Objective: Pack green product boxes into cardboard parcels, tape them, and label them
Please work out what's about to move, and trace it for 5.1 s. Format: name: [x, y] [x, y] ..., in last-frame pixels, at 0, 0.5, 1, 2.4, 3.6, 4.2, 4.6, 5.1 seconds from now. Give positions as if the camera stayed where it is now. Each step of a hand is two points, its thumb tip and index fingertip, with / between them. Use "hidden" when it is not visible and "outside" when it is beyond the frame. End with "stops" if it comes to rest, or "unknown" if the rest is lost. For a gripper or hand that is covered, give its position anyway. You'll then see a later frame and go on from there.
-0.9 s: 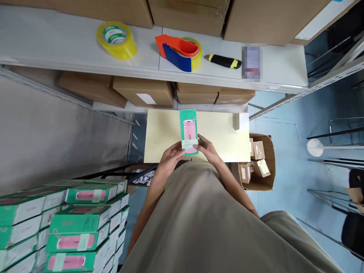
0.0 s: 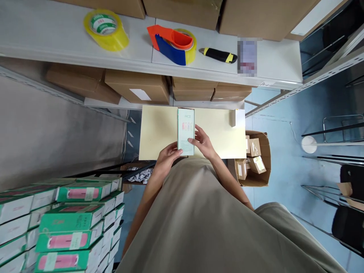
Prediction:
green product box: [186, 132] [191, 129] [193, 129] [197, 130] [195, 130] [190, 130] [197, 133] [196, 130]
left hand: [183, 150]/[182, 143] [184, 145]/[180, 139] [180, 145]/[180, 138] [185, 145]/[185, 143] [191, 147]/[181, 136] [193, 148]/[182, 140] [192, 149]/[190, 144] [184, 144]/[183, 142]
right hand: [188, 139]/[191, 123] [190, 131]/[196, 119] [194, 130]/[197, 119] [200, 132]/[198, 120] [197, 129]/[199, 120] [192, 130]/[195, 121] [200, 132]/[198, 128] [195, 129]/[197, 122]

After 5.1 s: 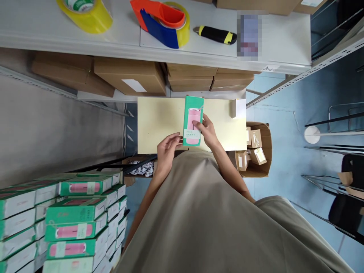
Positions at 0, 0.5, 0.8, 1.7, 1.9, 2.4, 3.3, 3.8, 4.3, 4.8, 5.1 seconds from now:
green product box: [193, 121] [191, 126] [191, 125] [185, 121] [185, 126] [184, 126] [187, 118] [174, 134] [150, 126] [152, 117] [149, 114]
left hand: [180, 137]/[180, 135] [179, 137]/[181, 135] [181, 139]/[189, 139] [180, 140]/[175, 133] [171, 138]/[174, 138] [174, 133]/[174, 134] [175, 131]/[171, 127] [162, 130]/[157, 128] [148, 133]/[146, 136] [143, 127]/[144, 130] [131, 149]/[137, 150]
right hand: [191, 121]/[193, 113] [191, 124]/[189, 120] [194, 123]/[188, 122] [193, 120]/[194, 108] [195, 116]/[198, 102] [186, 130]/[185, 117] [200, 102]/[198, 103] [182, 129]/[184, 137] [149, 112]/[150, 110] [149, 105]/[149, 101] [140, 122]/[139, 122]

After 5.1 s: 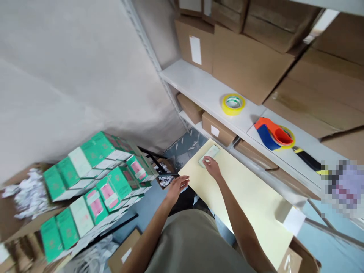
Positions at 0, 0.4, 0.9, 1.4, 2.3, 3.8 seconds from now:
brown cardboard carton: hidden outside outside outside [96, 192] [234, 195]
left hand: [186, 176]/[186, 177] [143, 196]/[146, 192] outside outside [22, 245]/[51, 233] unknown
right hand: [203, 160]/[202, 158] [165, 193]/[167, 189] [36, 272]/[52, 257] outside [121, 231]/[147, 206] [249, 222]/[244, 222]

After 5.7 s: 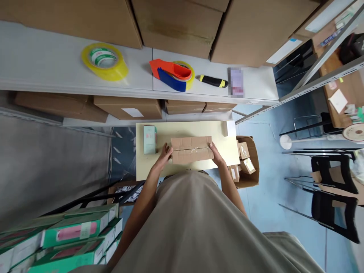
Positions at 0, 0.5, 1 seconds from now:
right hand: [209, 142]/[206, 140] [207, 143]/[199, 145] [204, 142]/[195, 146]

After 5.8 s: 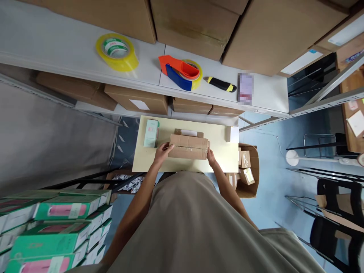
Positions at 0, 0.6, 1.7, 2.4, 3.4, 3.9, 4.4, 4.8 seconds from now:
orange and blue tape dispenser: [181, 73] [181, 73] [190, 126] [201, 148] [197, 159] [199, 155] [196, 147] [195, 144]
left hand: [175, 144]/[172, 144] [170, 131]/[167, 128] [180, 142]/[180, 138] [190, 151]/[186, 143] [189, 150]/[186, 152] [165, 148]/[164, 150] [162, 147]/[161, 150] [164, 142]/[163, 144]
right hand: [203, 145]/[198, 147] [205, 131]/[210, 127] [187, 136]/[188, 132] [196, 159]/[194, 155] [199, 165]/[202, 165] [197, 160]/[208, 161] [194, 151]/[203, 151] [193, 149]/[203, 147]

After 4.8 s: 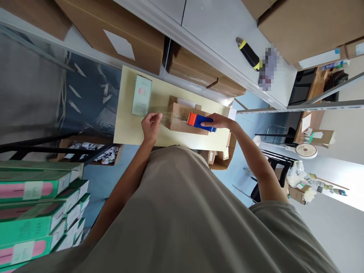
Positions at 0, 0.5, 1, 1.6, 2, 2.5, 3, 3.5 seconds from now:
brown cardboard carton: [185, 118] [185, 118] [185, 118] [185, 118] [185, 118] [185, 118] [173, 120] [173, 122]
orange and blue tape dispenser: [201, 122] [201, 122] [201, 122] [214, 127] [240, 134] [223, 134] [220, 129] [221, 134]
right hand: [199, 127]/[208, 127] [198, 126]/[207, 127] [199, 127]/[205, 127] [209, 130]/[213, 130] [238, 135]/[240, 137] [218, 136]/[223, 135] [212, 134]/[214, 136] [215, 133]/[215, 132]

